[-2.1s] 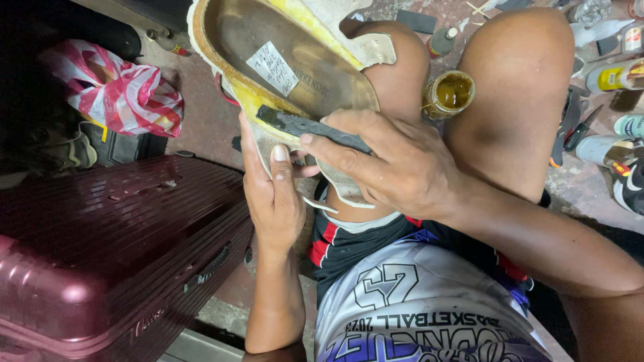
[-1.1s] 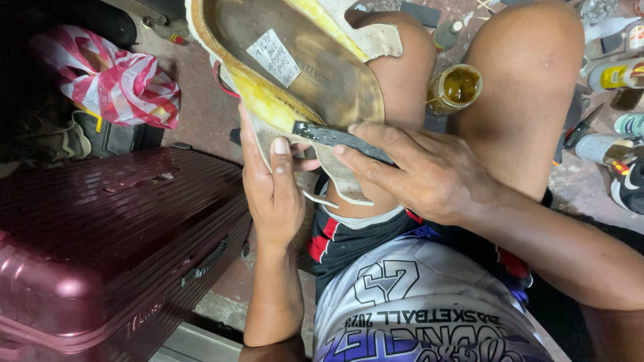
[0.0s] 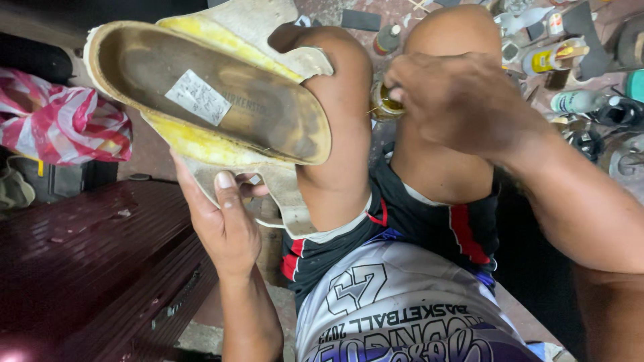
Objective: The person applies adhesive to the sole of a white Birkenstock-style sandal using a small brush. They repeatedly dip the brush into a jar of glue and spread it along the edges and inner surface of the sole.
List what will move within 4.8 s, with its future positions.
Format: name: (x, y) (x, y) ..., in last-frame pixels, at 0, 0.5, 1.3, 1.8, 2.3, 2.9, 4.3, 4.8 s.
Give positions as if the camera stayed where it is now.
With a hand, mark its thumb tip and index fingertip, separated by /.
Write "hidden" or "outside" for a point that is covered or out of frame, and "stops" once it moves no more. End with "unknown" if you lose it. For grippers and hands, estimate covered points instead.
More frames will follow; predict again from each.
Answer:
flat dark glue brush: hidden (548, 50) (569, 121) (287, 160) (288, 162) (293, 165) (305, 170) (320, 170)
right hand: (401, 91)/(398, 78) (598, 64)/(568, 49) (600, 124)/(560, 102) (309, 174)/(293, 149) (323, 177)/(300, 155) (329, 188)/(288, 169) (336, 185)/(309, 163) (365, 179)/(335, 158)

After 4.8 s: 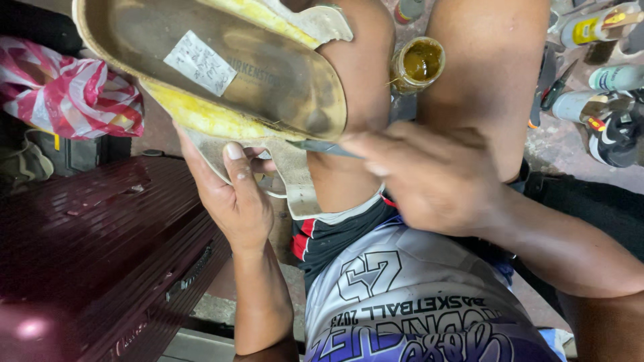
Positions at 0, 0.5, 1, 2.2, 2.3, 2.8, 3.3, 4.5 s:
flat dark glue brush: (337, 150) (451, 45) (495, 48) (331, 153) (333, 152) (331, 154) (315, 150) (318, 145)
right hand: (387, 161)/(355, 136) (448, 49)/(459, 37) (509, 41)/(495, 36) (365, 163)/(342, 144) (366, 162)/(343, 143) (366, 167)/(344, 150) (344, 164)/(325, 143) (355, 161)/(316, 147)

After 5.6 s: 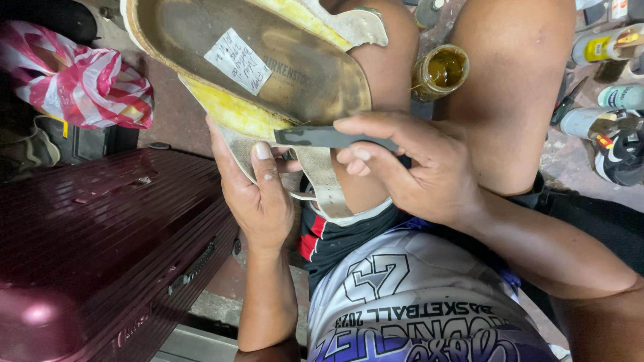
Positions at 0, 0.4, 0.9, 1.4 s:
right hand: (356, 150)/(347, 124) (350, 164)/(351, 133) (365, 174)/(330, 150) (377, 167)/(335, 144)

